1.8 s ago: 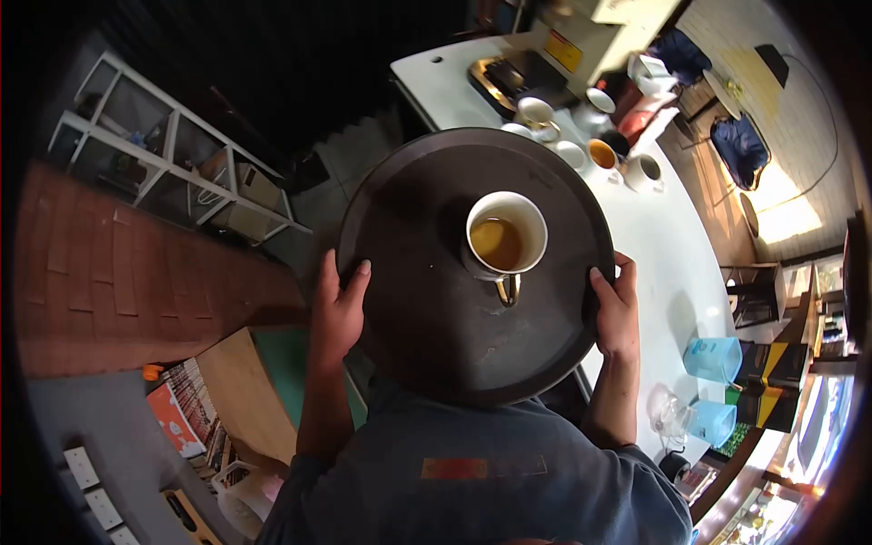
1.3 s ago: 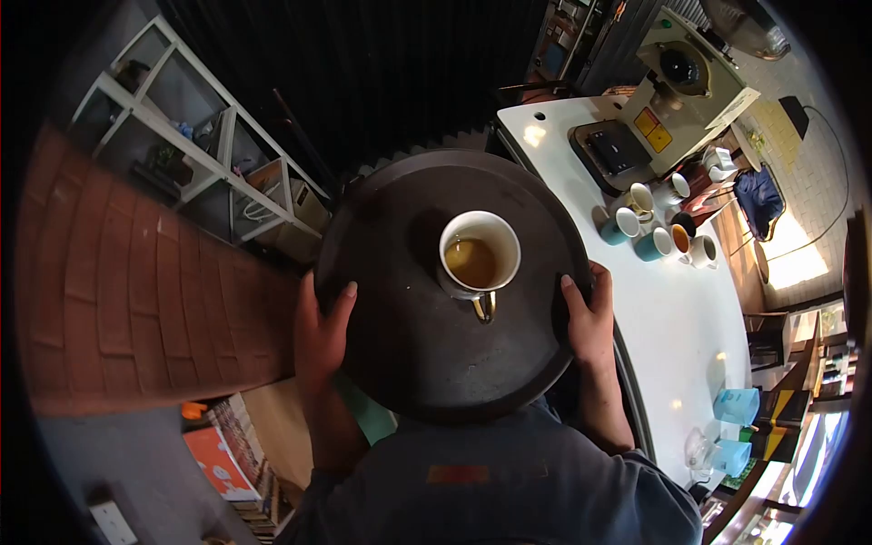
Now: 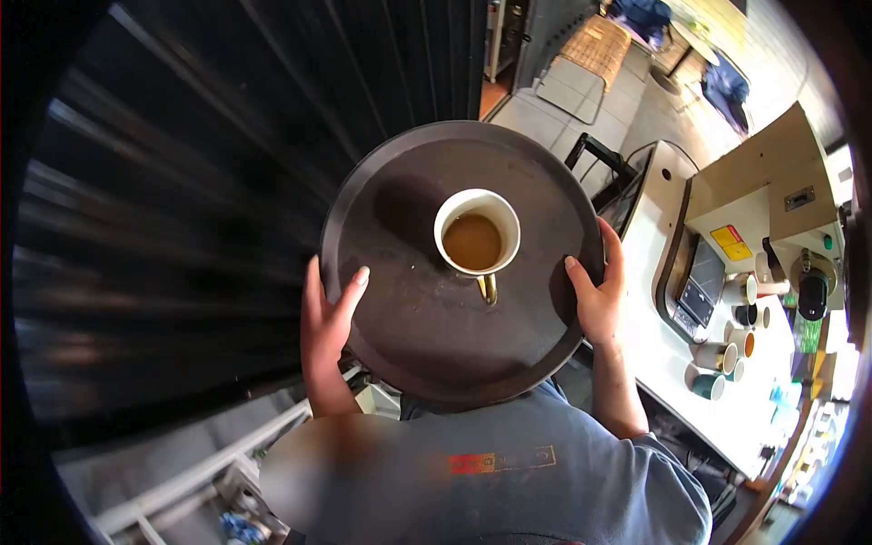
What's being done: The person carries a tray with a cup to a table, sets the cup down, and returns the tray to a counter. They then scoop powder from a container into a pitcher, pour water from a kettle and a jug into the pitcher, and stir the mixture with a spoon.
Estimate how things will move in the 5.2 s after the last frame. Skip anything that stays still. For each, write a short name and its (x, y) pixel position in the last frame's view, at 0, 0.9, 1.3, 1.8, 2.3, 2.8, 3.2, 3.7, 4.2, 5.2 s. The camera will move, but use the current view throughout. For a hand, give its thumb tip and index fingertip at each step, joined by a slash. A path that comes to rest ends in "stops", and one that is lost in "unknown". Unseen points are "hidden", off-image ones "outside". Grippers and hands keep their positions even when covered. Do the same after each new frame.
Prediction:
round dark brown serving tray: (462, 262) (610, 110) (633, 97) (643, 71) (659, 59) (669, 51) (693, 74) (746, 113) (768, 155) (811, 225)
white mug with gold handle: (477, 234) (628, 100) (656, 84) (660, 62) (672, 49) (683, 40) (708, 65) (760, 107) (791, 133) (834, 227)
left hand: (359, 270)/(329, 250) (566, 56)/(561, 52) (615, 52)/(613, 53) (628, 33)/(624, 36) (648, 31)/(645, 33) (655, 25)/(653, 32) (676, 48)/(679, 56) (730, 92)/(732, 102) (766, 135)/(765, 143) (812, 207)/(811, 212)
right hand: (573, 259)/(596, 218) (657, 179)/(687, 188) (658, 158)/(687, 179) (665, 113)/(695, 136) (682, 95)/(701, 112) (692, 83)/(707, 94) (715, 106)/(727, 117) (764, 134)/(774, 145) (776, 145)/(774, 148) (822, 243)/(818, 240)

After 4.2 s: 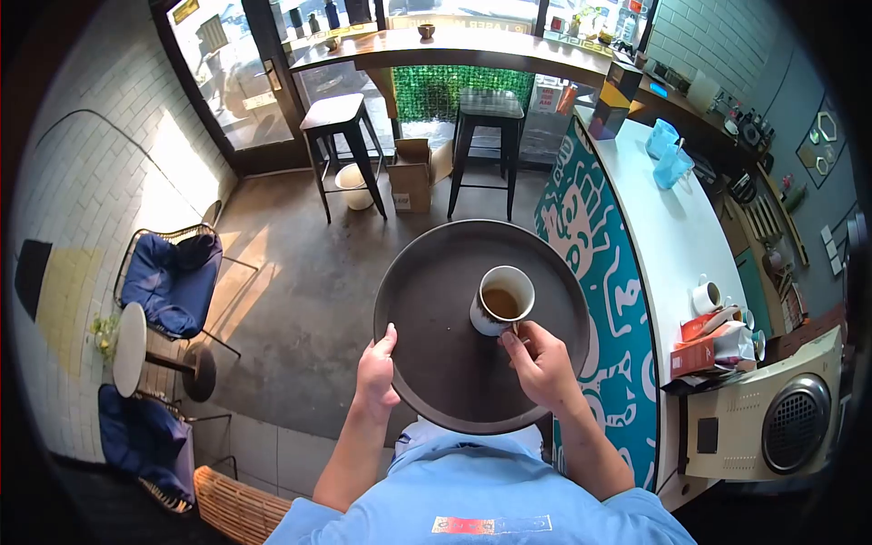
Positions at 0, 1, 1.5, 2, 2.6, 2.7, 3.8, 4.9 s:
round dark brown serving tray: (481, 326) (440, 116) (419, 74) (444, 62) (478, 59) (480, 59) (472, 59) (467, 92)
white mug with gold handle: (501, 300) (484, 57) (464, 24) (495, 9) (523, 18) (524, 19) (523, 21) (510, 19)
left hand: (390, 321)/(411, 318) (394, 107)/(402, 112) (401, 69)/(401, 70) (422, 57)/(425, 55) (457, 54)/(459, 52) (458, 54)/(459, 53) (453, 55)/(453, 55) (455, 76)/(459, 77)
right hand: (509, 335)/(507, 335) (503, 98)/(498, 109) (499, 60)/(493, 66) (527, 32)/(523, 39) (536, 31)/(533, 36) (536, 31)/(533, 37) (534, 34)/(534, 40) (521, 130)/(527, 139)

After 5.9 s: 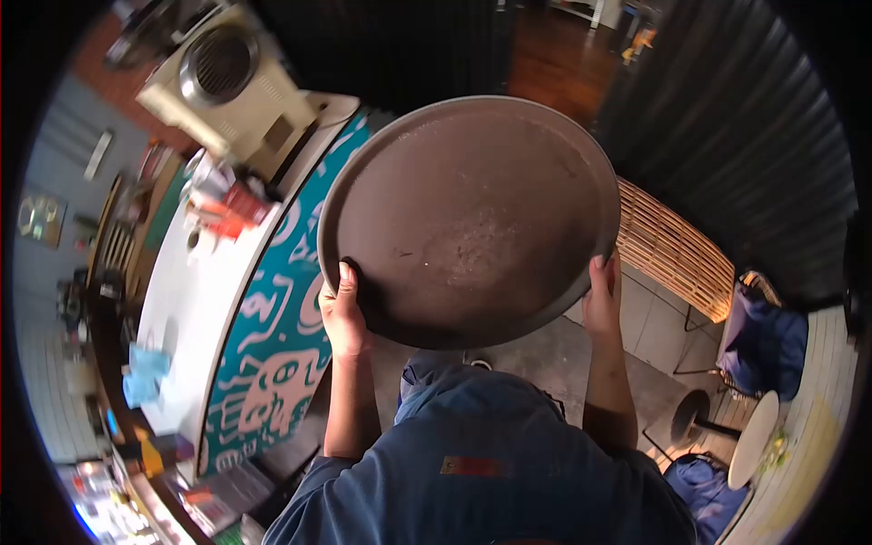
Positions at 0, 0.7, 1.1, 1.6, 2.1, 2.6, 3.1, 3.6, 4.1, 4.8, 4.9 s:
round dark brown serving tray: (469, 221) (474, 48) (439, 24) (382, 29) (332, 22) (298, 49) (286, 47) (278, 43) (263, 55) (227, 79) (219, 87)
left hand: (344, 261)/(357, 259) (395, 43)/(403, 48) (381, 30)/(387, 33) (347, 40)/(345, 46) (306, 47)/(309, 48) (287, 50)/(284, 59) (278, 37)/(275, 45) (256, 49)/(256, 55) (237, 67)/(241, 67) (214, 75)/(214, 79) (208, 83)/(208, 88)
right hand: (599, 254)/(599, 227) (553, 67)/(559, 66) (501, 14)/(500, 18) outside outside (312, 12)/(312, 16) (301, 11)/(298, 17) (295, 12)/(299, 17) (279, 29)/(281, 31) (231, 51)/(232, 55) (222, 60)/(222, 62)

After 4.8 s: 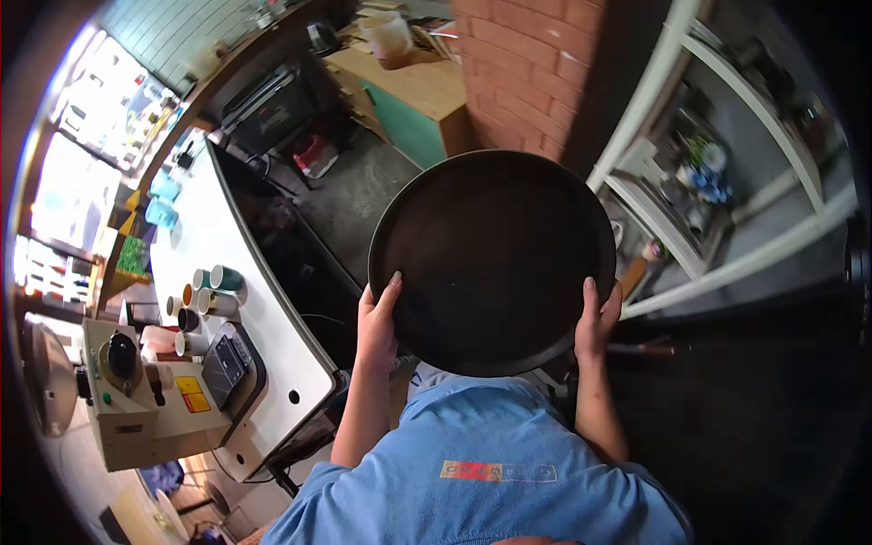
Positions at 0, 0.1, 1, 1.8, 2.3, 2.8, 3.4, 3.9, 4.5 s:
round dark brown serving tray: (492, 263) (468, 244) (384, 120) (424, 102) (437, 106) stops
left hand: (395, 273)/(401, 267) (371, 256)/(377, 251) (313, 110)/(310, 118) (384, 67)/(386, 73) (412, 70)/(414, 76) (417, 55)/(422, 63) (435, 56)/(442, 65) (369, 97)/(373, 110) (215, 184)/(220, 190)
right hand: (591, 277)/(594, 267) (560, 243)/(573, 235) (431, 75)/(438, 79) (453, 102)/(466, 97) (453, 105)/(471, 109) (456, 98)/(474, 105) (390, 125)/(411, 121) (292, 145)/(295, 154) (195, 184)/(191, 194)

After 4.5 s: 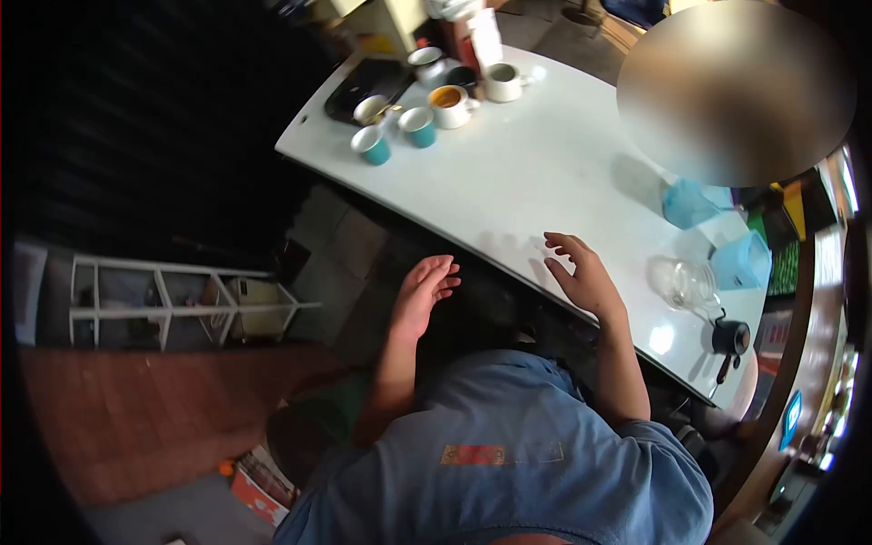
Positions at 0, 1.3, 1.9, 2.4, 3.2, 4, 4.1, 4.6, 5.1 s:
long metal spoon: hidden (720, 208) (720, 208) (720, 208) (716, 201) (734, 199) (742, 199) (764, 295) (772, 314)
left hand: (444, 258)/(450, 257) (533, 194)/(541, 199) (659, 230)/(655, 231) (671, 213)/(666, 214) (675, 196)/(672, 180) (658, 194)/(653, 182) (656, 196)/(651, 185) (664, 216)/(660, 207) (679, 230)/(673, 221)
right hand: (551, 257)/(550, 233) (676, 288)/(685, 281) (766, 305)/(769, 299) (764, 273)/(772, 267) (734, 195)/(731, 199) (773, 205)/(762, 207) (784, 211)/(773, 209) (801, 335)/(797, 323) (794, 373)/(794, 356)

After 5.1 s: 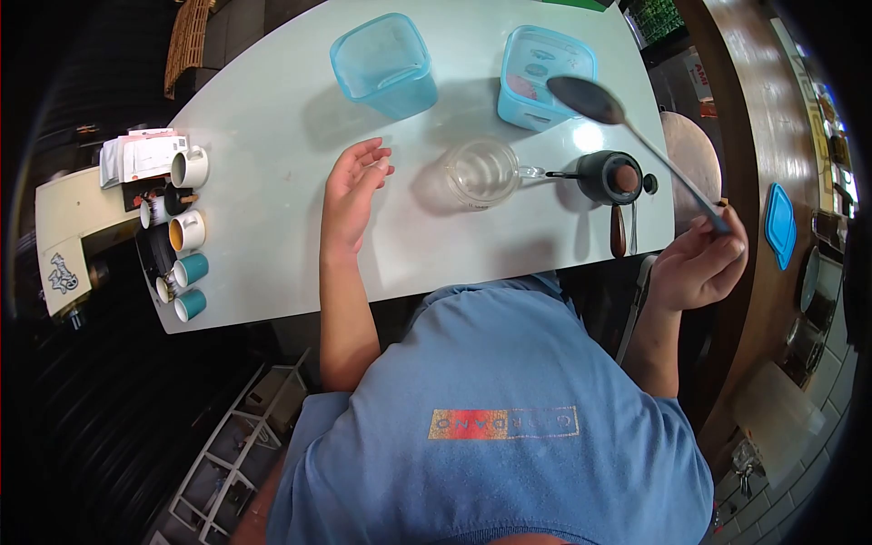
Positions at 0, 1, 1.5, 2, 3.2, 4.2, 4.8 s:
long metal spoon: (643, 142) (577, 77) (565, 74) (581, 77) (589, 79) (579, 73) (599, 90)
small clear glass pitcher: (482, 173) (473, 154) (472, 154) (471, 157) (468, 162) (459, 150) (466, 143)
left hand: (384, 158)/(381, 141) (445, 118)/(441, 111) (461, 192)/(470, 198) (480, 204)/(484, 220) (451, 206)/(454, 223) (441, 190)/(448, 205) (442, 182)/(451, 199)
right hand: (737, 247)/(727, 205) (610, 71)/(608, 63) (592, 63)/(591, 58) (641, 70)/(631, 71) (651, 77)/(644, 63) (657, 58)/(644, 61) (726, 142)/(705, 117)

